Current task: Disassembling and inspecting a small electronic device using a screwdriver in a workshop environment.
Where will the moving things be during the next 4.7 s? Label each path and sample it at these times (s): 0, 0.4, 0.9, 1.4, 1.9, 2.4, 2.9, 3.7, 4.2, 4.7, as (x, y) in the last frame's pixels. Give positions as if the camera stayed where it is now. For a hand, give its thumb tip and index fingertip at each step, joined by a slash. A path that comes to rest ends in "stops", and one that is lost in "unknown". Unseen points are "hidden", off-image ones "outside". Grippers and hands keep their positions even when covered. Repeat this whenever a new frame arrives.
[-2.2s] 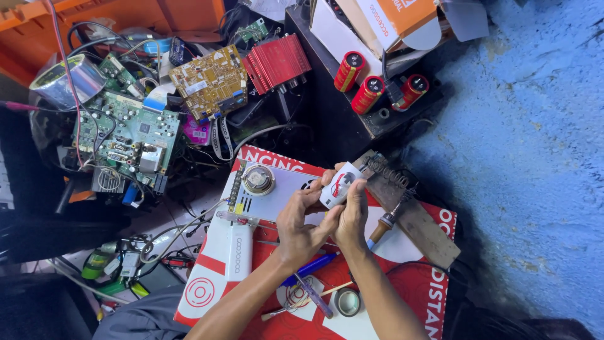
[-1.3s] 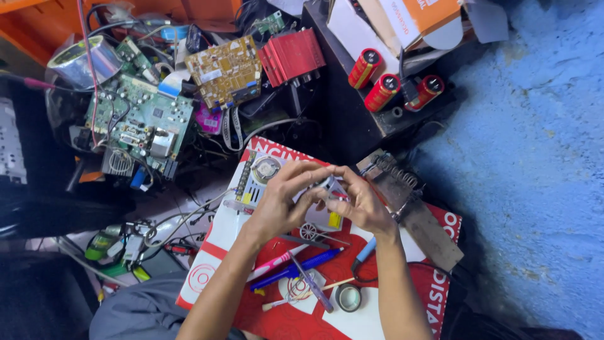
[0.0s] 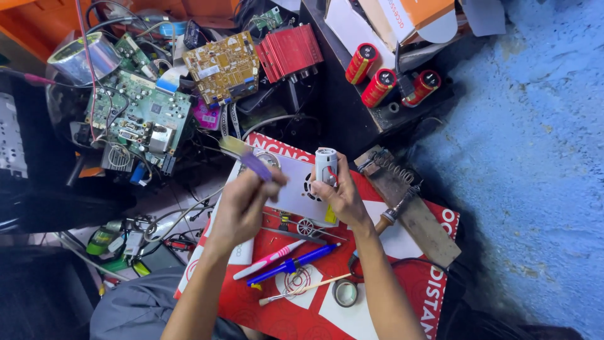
purple screwdriver with yellow cap: (255, 164) (272, 197) (266, 194) (268, 194) (265, 187) (273, 202) (277, 206) (273, 203) (272, 199) (274, 195)
left hand: (277, 185)/(286, 184) (316, 181)/(315, 175) (309, 181)/(304, 176) (314, 182)/(310, 177) (312, 180)/(312, 177) (312, 182)/(310, 179) (317, 186)/(316, 185) (313, 181)/(310, 181) (317, 185)/(314, 185) (314, 189)/(312, 187)
right hand: (313, 184)/(319, 157) (309, 182)/(319, 162) (306, 178)/(312, 168) (309, 177)/(315, 163) (308, 176)/(315, 164) (311, 178)/(316, 164) (315, 176)/(317, 162) (320, 188)/(316, 159) (316, 185)/(334, 137) (311, 191)/(322, 144)

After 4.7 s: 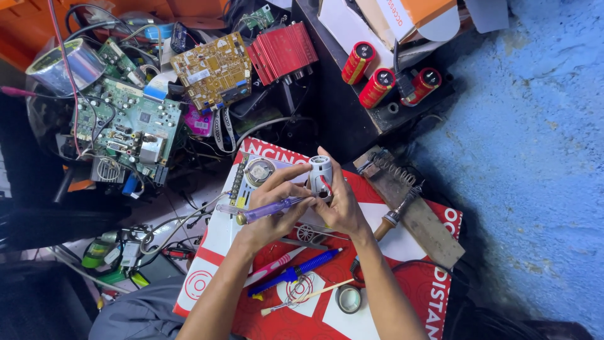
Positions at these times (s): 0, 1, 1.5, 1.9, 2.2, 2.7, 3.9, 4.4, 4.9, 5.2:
small white electronic device with red graphic: (321, 178) (321, 175) (304, 181) (308, 183) (311, 188) (308, 193) (307, 203) stops
purple screwdriver with yellow cap: (271, 209) (279, 214) (255, 180) (270, 170) (289, 175) (290, 188) (262, 172) (254, 178) (259, 184) (253, 191)
left hand: (312, 198)/(310, 196) (318, 197)/(315, 196) (279, 179)/(285, 159) (297, 187)/(296, 166) (301, 191)/(297, 178) (306, 195)/(297, 188) (292, 188)/(303, 171) (298, 198)/(306, 181) (293, 200)/(302, 185) (296, 198)/(299, 184)
right hand: (310, 199)/(318, 150) (303, 193)/(320, 150) (300, 198)/(307, 166) (306, 205)/(308, 170) (306, 191)/(298, 173) (315, 168)/(305, 189) (298, 219)/(298, 186) (297, 218)/(278, 196) (316, 190)/(293, 205) (317, 186)/(293, 209)

